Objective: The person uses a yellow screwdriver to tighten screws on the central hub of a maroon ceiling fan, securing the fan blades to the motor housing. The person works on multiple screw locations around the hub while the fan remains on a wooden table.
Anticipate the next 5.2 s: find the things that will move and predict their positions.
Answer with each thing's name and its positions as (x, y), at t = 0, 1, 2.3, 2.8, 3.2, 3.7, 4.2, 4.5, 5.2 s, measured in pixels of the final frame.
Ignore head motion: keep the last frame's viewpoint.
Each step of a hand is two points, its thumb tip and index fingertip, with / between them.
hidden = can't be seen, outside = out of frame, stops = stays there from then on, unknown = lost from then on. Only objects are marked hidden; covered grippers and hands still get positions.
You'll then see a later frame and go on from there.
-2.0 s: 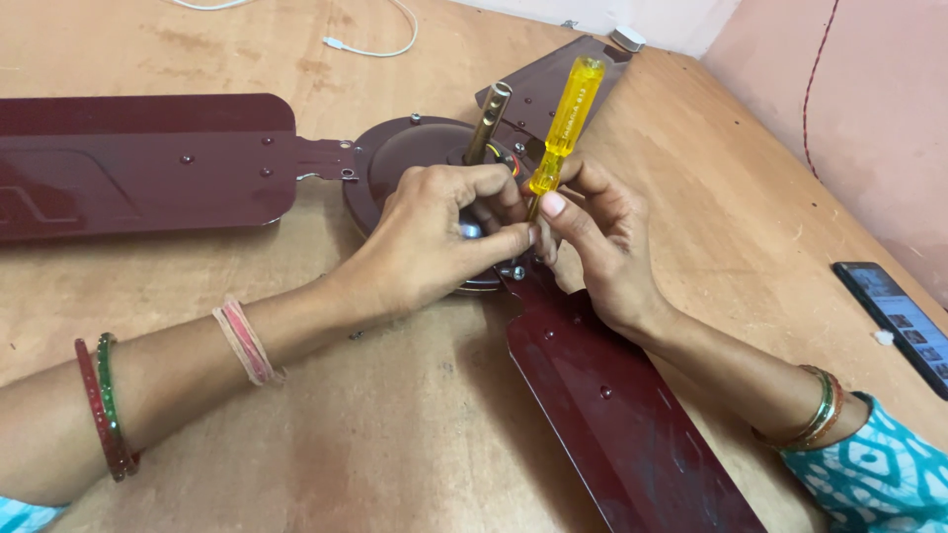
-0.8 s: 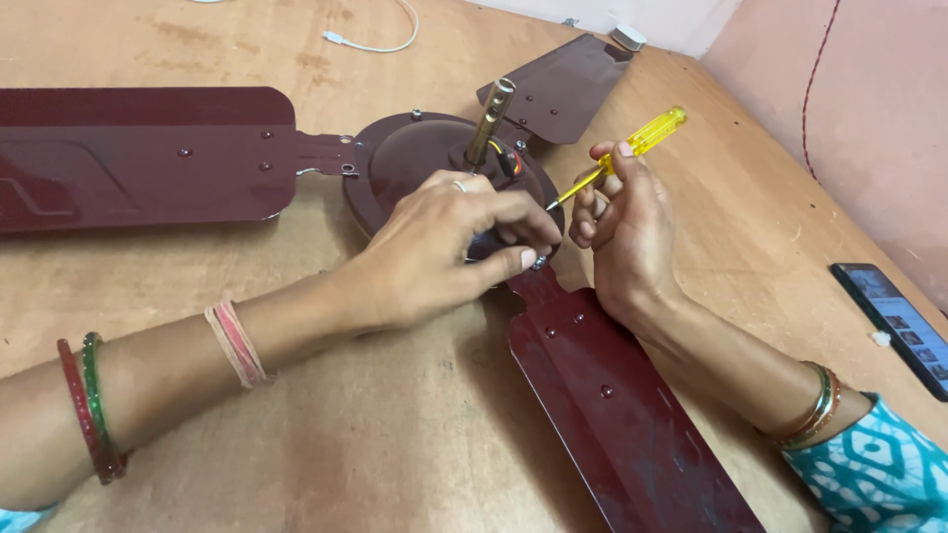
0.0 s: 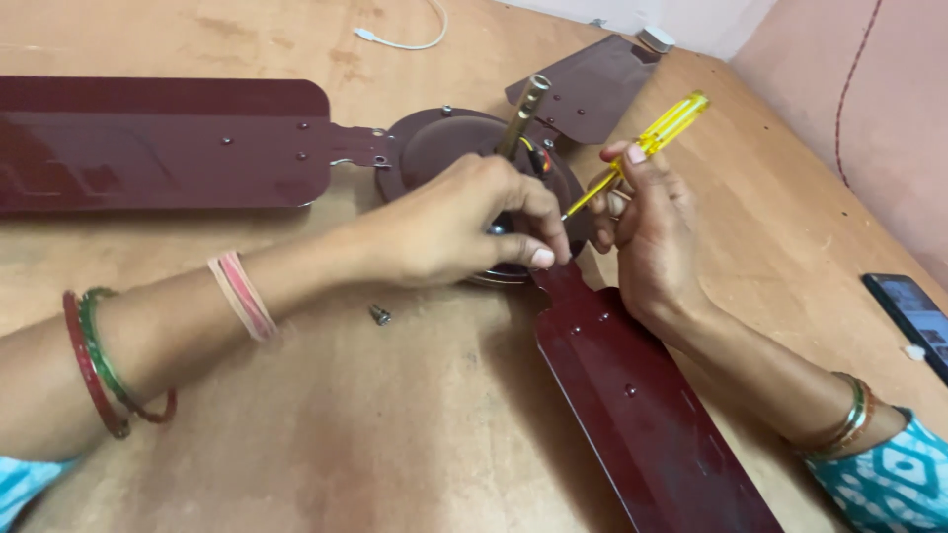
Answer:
yellow screwdriver: (634, 154) (638, 155) (650, 147) (633, 140) (608, 149) (599, 149) (596, 157) (606, 156) (610, 156)
small silver screw: hidden (352, 286) hidden hidden (324, 296) stops
left hand: (552, 262)/(561, 250) (370, 271)/(361, 286) (535, 227)/(547, 205) (608, 130)/(603, 128) (603, 144)/(617, 141) (595, 146)/(609, 158) (597, 167)/(596, 162) (599, 167)/(604, 161) (598, 177)/(627, 126)
right hand: (638, 151)/(609, 160) (628, 163)/(604, 167) (624, 159)/(611, 170) (605, 161)/(586, 163) (580, 176)/(563, 169) (570, 182)/(554, 188) (549, 196)/(560, 146) (551, 192)/(571, 142) (559, 197)/(575, 160)

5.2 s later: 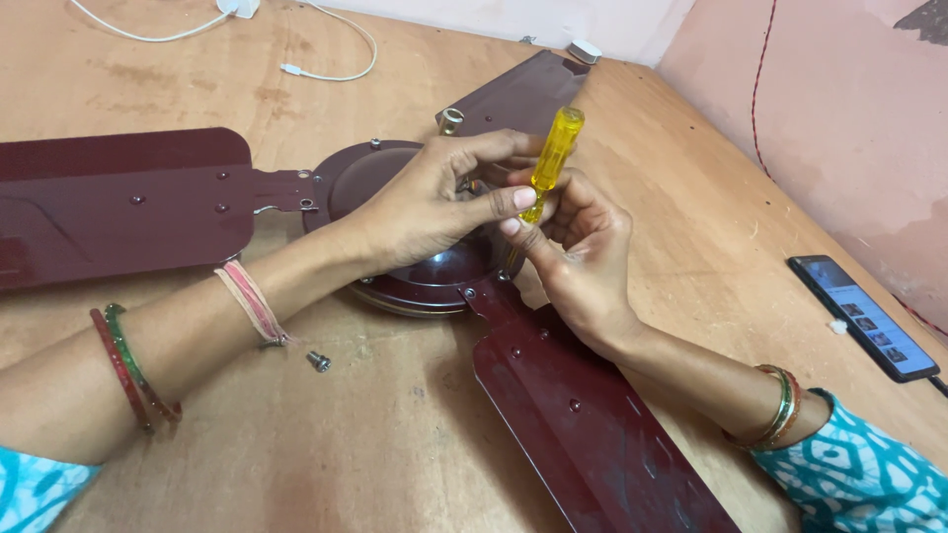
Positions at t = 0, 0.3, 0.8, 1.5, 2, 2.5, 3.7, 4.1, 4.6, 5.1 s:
yellow screwdriver: (544, 179) (539, 179) (546, 186) (560, 204) (543, 187) (551, 183) (582, 196) (576, 199) (555, 184) (546, 172)
left hand: (532, 201)/(556, 151) (529, 203)/(557, 165) (532, 206)/(544, 177) (537, 228)/(563, 207) (533, 232)/(518, 205) (536, 212)/(554, 187) (539, 202)/(560, 155) (539, 251)/(562, 195) (536, 220)/(549, 192) (539, 197)/(555, 158)
right hand: (502, 221)/(513, 185) (501, 221)/(514, 187) (501, 221)/(506, 176) (500, 221)/(486, 229) (501, 231)/(517, 169) (494, 221)/(507, 191) (494, 228)/(512, 214) (483, 234)/(489, 203) (486, 234)/(500, 210) (493, 215)/(494, 192)

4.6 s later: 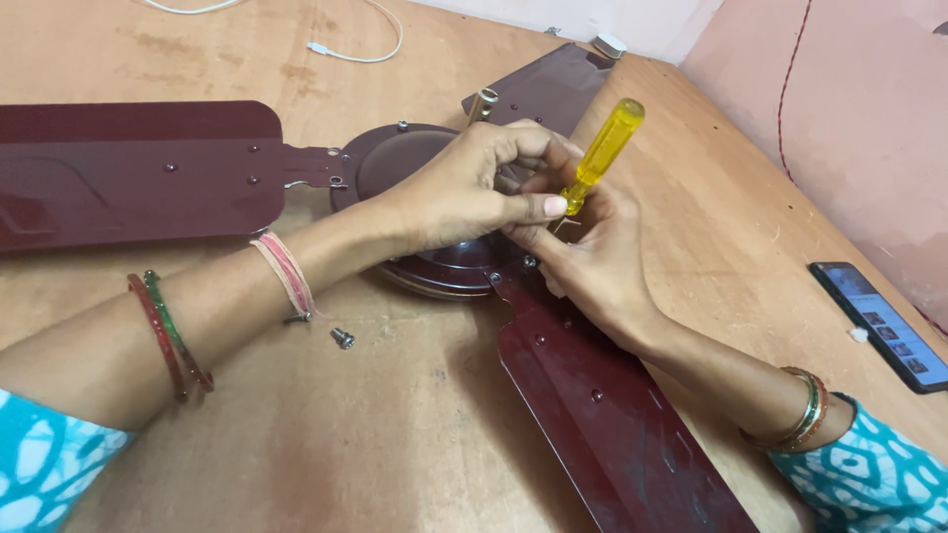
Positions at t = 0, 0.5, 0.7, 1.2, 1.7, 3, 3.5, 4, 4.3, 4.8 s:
yellow screwdriver: (587, 175) (579, 161) (576, 161) (564, 157) (567, 167) (557, 161) (558, 166) (560, 162) (561, 167) (570, 165)
left hand: (566, 210)/(579, 183) (572, 186)/(590, 147) (572, 188)/(593, 169) (576, 200)/(561, 162) (564, 180)/(583, 163) (565, 168)/(579, 162) (574, 179)/(584, 174) (568, 174)/(567, 171) (569, 180)/(564, 179) (575, 169)/(570, 187)
right hand: (512, 222)/(527, 199) (522, 203)/(523, 180) (518, 212)/(519, 192) (535, 205)/(557, 179) (537, 208)/(561, 178) (548, 205)/(550, 178) (534, 213)/(554, 184) (537, 217)/(557, 181) (530, 216)/(552, 186) (537, 213)/(553, 189)

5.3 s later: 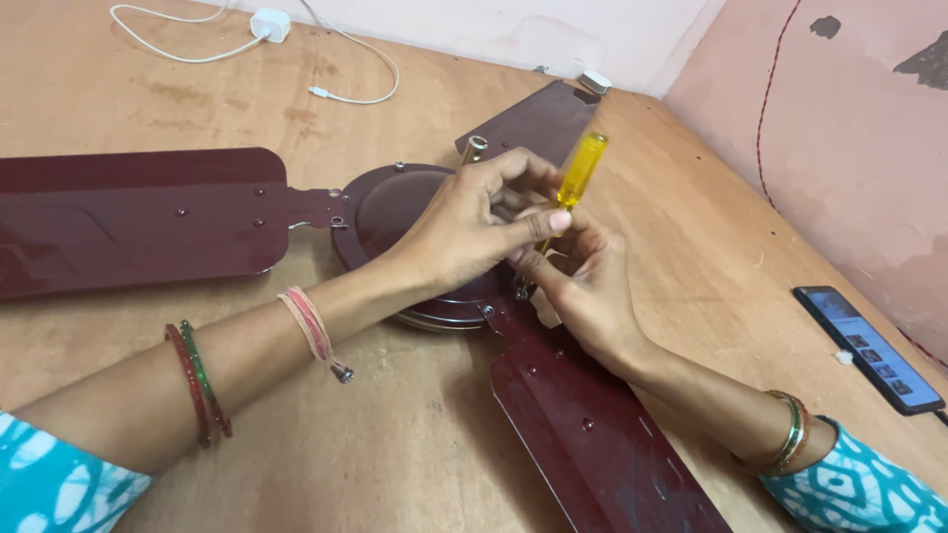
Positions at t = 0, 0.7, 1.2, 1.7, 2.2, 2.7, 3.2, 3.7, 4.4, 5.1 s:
yellow screwdriver: (569, 197) (574, 200) (566, 200) (548, 195) (560, 191) (556, 197) (538, 198) (556, 189) (569, 192) (565, 197)
left hand: (563, 221)/(558, 193) (569, 224)/(553, 206) (566, 207)/(564, 215) (565, 190)/(568, 195) (557, 183)/(586, 190) (566, 215)/(565, 203) (572, 225)/(542, 203) (547, 178)/(561, 205) (562, 203)/(569, 188) (547, 194)/(573, 184)
right hand: (515, 249)/(520, 229) (538, 239)/(537, 217) (529, 236)/(519, 244) (526, 233)/(541, 222) (541, 226)/(544, 207) (530, 236)/(548, 211) (530, 240)/(544, 225) (555, 223)/(541, 222) (568, 215)/(557, 213) (539, 226)/(565, 220)

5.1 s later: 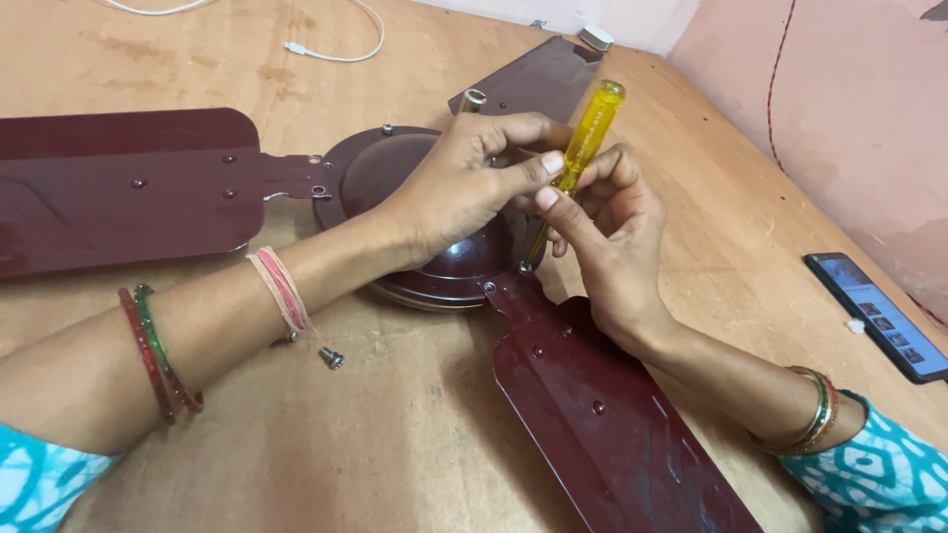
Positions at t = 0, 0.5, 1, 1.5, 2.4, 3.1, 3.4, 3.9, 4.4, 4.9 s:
yellow screwdriver: (575, 160) (560, 152) (572, 155) (582, 164) (566, 159) (563, 171) (574, 162) (616, 187) (597, 179) (564, 169)
left hand: (555, 156)/(583, 146) (560, 144)/(585, 157) (561, 145)/(574, 169) (572, 170)/(575, 160) (569, 152)/(605, 138) (579, 189)/(559, 165) (567, 151)/(582, 156) (577, 190)/(551, 179) (584, 206)/(597, 161) (589, 211)/(570, 179)
right hand: (547, 191)/(575, 185) (555, 188)/(550, 181) (536, 204)/(534, 180) (533, 207)/(533, 168) (527, 205)/(545, 162) (527, 216)/(555, 180) (530, 204)/(569, 160) (539, 198)/(566, 161) (521, 214)/(524, 202) (533, 218)/(546, 177)

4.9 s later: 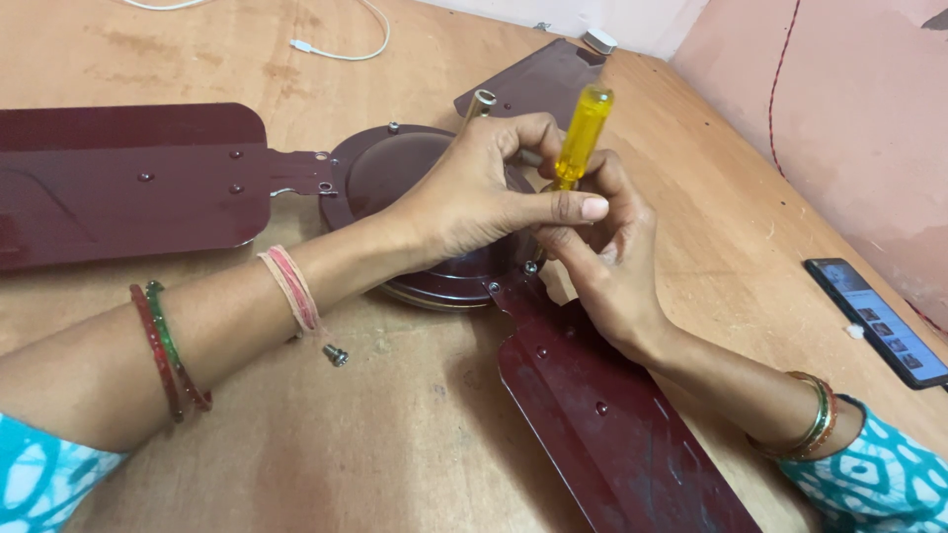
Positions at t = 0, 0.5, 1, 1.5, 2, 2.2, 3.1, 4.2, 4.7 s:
yellow screwdriver: (570, 169) (593, 158) (585, 164) (568, 159) (552, 152) (553, 147) (548, 149) (563, 149) (555, 153)
left hand: (596, 211)/(576, 178) (587, 166)/(586, 173) (590, 189)/(574, 176) (595, 190)/(571, 155) (588, 157)/(585, 166) (583, 147)/(580, 160) (560, 118)/(577, 171) (571, 131)/(583, 172) (583, 149)/(577, 187)
right hand: (538, 217)/(553, 176) (547, 199)/(575, 165) (540, 207)/(567, 165) (535, 208)/(579, 158) (542, 205)/(595, 151) (546, 201)/(590, 150) (544, 206)/(587, 145) (539, 207)/(582, 144) (532, 210)/(584, 149)

